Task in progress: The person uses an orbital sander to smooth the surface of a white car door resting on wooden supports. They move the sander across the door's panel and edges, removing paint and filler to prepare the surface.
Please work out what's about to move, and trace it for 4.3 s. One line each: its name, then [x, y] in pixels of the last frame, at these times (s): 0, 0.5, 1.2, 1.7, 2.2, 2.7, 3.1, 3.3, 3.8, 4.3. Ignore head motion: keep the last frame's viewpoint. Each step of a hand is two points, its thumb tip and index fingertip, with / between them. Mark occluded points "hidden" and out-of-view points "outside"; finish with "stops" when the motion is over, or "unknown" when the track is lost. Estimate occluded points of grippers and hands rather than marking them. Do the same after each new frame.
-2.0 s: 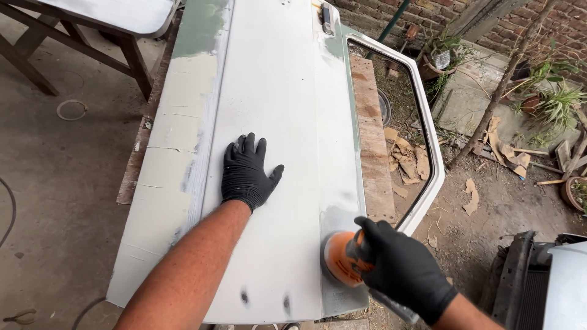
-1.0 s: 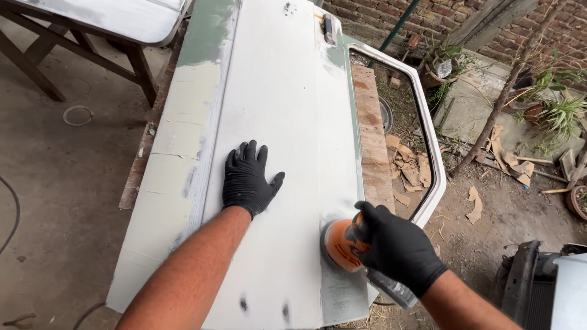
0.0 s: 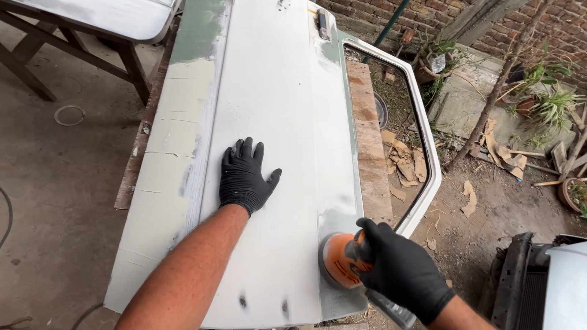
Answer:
orange and gray orbital sander: [348, 259] [348, 262] [350, 278] [350, 298] [349, 294] [351, 290] [350, 294] [351, 320] [350, 300] [353, 261]
right hand: [370, 276]/[359, 225] [365, 279]/[364, 230] [376, 290]/[358, 245] [380, 320]/[359, 268] [378, 316]/[357, 264] [361, 311]/[364, 257] [377, 313]/[358, 263] [375, 311]/[355, 258] [382, 319]/[357, 265] [372, 275]/[362, 224]

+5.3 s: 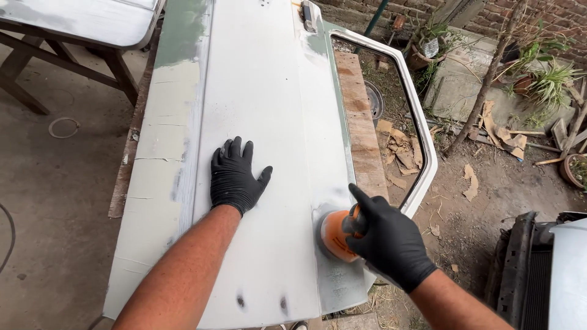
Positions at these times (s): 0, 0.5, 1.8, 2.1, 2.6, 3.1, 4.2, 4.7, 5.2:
orange and gray orbital sander: [346, 235] [339, 205] [354, 281] [351, 294] [347, 301] [356, 298] [349, 305] [346, 299] [348, 297]
right hand: [351, 243]/[352, 186] [342, 204]/[346, 157] [362, 298]/[367, 242] [362, 311]/[369, 254] [354, 317]/[363, 264] [366, 316]/[376, 262] [360, 324]/[369, 270] [355, 316]/[367, 267] [360, 313]/[366, 260]

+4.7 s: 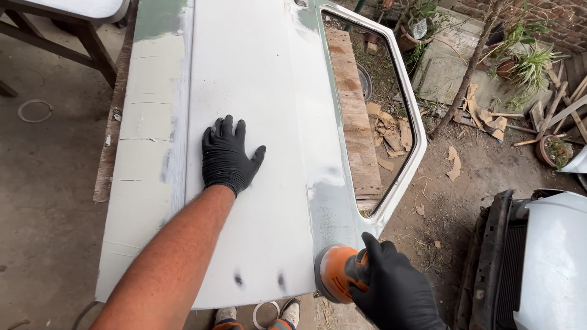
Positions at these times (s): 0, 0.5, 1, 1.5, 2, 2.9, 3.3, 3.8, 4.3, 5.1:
orange and gray orbital sander: [344, 273] [346, 271] [355, 267] [358, 239] [353, 222] [340, 198] [343, 200] [343, 231] [339, 195] [370, 258]
right hand: [352, 289]/[363, 243] [357, 286]/[362, 235] [365, 285]/[373, 230] [373, 250]/[376, 189] [357, 222]/[375, 179] [345, 194]/[359, 150] [347, 199]/[361, 153] [350, 239]/[356, 192] [347, 195]/[354, 151] [382, 268]/[396, 221]

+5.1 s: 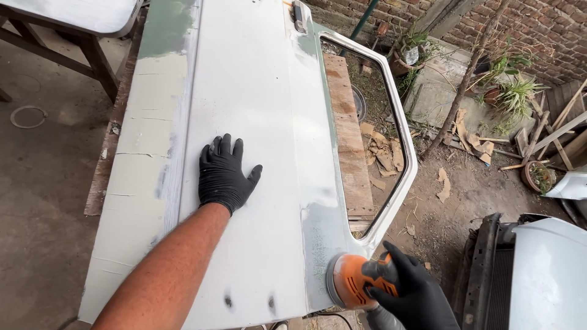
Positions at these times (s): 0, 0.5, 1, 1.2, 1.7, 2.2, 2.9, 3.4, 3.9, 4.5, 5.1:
orange and gray orbital sander: [360, 280] [350, 223] [343, 259] [341, 213] [353, 290] [347, 230] [349, 214] [350, 294] [343, 231] [333, 235] [341, 301]
right hand: [372, 292]/[387, 244] [356, 227]/[364, 181] [353, 271]/[357, 223] [347, 215]/[354, 172] [373, 310]/[377, 259] [347, 237]/[355, 189] [355, 216]/[367, 170] [381, 313]/[371, 266] [352, 238]/[361, 187] [339, 243]/[344, 192] [359, 284]/[353, 284]

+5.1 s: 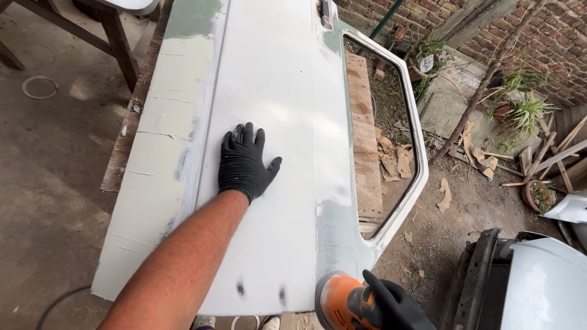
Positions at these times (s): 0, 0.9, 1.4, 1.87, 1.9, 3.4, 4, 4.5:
orange and gray orbital sander: [349, 302] [348, 295] [346, 213] [346, 310] [348, 313] [359, 222] [369, 229] [368, 286]
right hand: [368, 287]/[362, 286] [345, 312]/[367, 260] [348, 216]/[361, 168] [358, 314]/[359, 259] [359, 315]/[360, 260] [364, 227]/[376, 177] [372, 233]/[387, 185] [378, 303]/[394, 250]

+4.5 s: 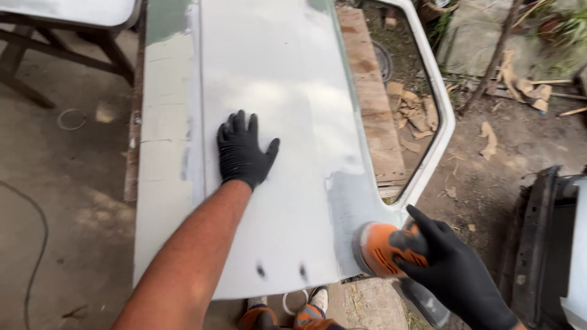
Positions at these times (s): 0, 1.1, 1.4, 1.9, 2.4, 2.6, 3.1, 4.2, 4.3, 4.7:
orange and gray orbital sander: [387, 249] [386, 254] [387, 269] [380, 177] [395, 245] [407, 252] [424, 219] [410, 216] [409, 211] [414, 235]
right hand: [401, 265]/[410, 209] [395, 263]/[408, 211] [398, 287]/[400, 228] [382, 177]/[391, 125] [410, 263]/[407, 204] [416, 266]/[425, 213] [431, 231]/[432, 189] [422, 229]/[410, 189] [421, 226]/[409, 185] [433, 254]/[412, 216]

